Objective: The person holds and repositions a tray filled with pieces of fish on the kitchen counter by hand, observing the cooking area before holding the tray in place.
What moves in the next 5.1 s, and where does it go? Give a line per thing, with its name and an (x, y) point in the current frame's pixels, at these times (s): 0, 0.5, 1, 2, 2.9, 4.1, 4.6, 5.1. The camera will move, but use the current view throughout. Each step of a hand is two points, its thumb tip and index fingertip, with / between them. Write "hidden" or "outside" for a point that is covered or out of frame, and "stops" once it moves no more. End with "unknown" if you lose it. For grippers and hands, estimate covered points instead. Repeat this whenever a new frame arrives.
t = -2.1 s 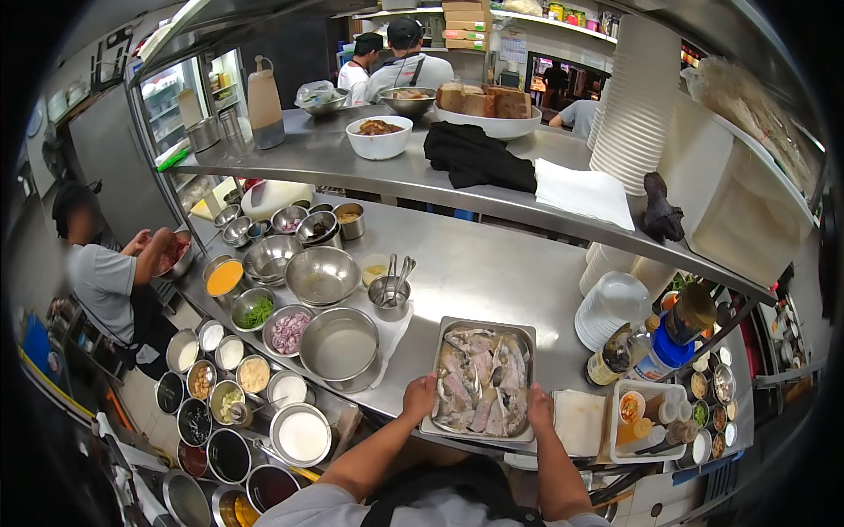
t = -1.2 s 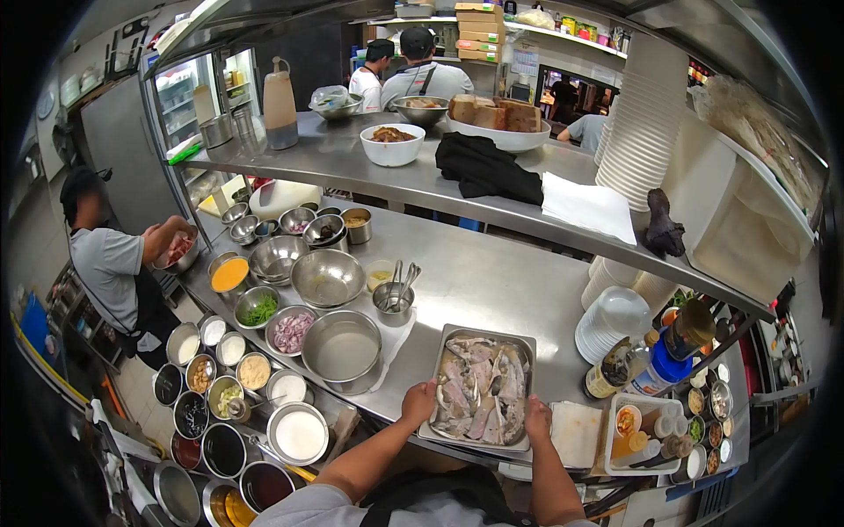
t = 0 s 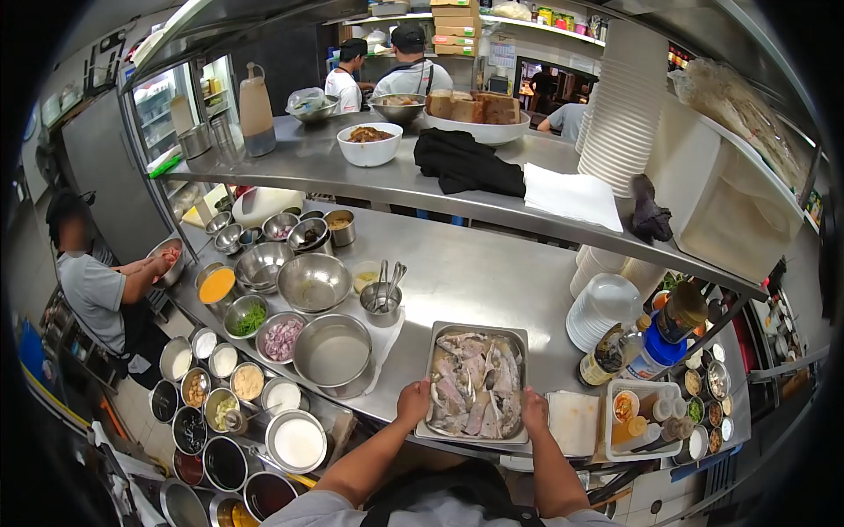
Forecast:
left hand: (428, 380)/(426, 393) (427, 376)/(416, 376) outside outside (428, 388)/(419, 388) (426, 383)/(427, 397) stops

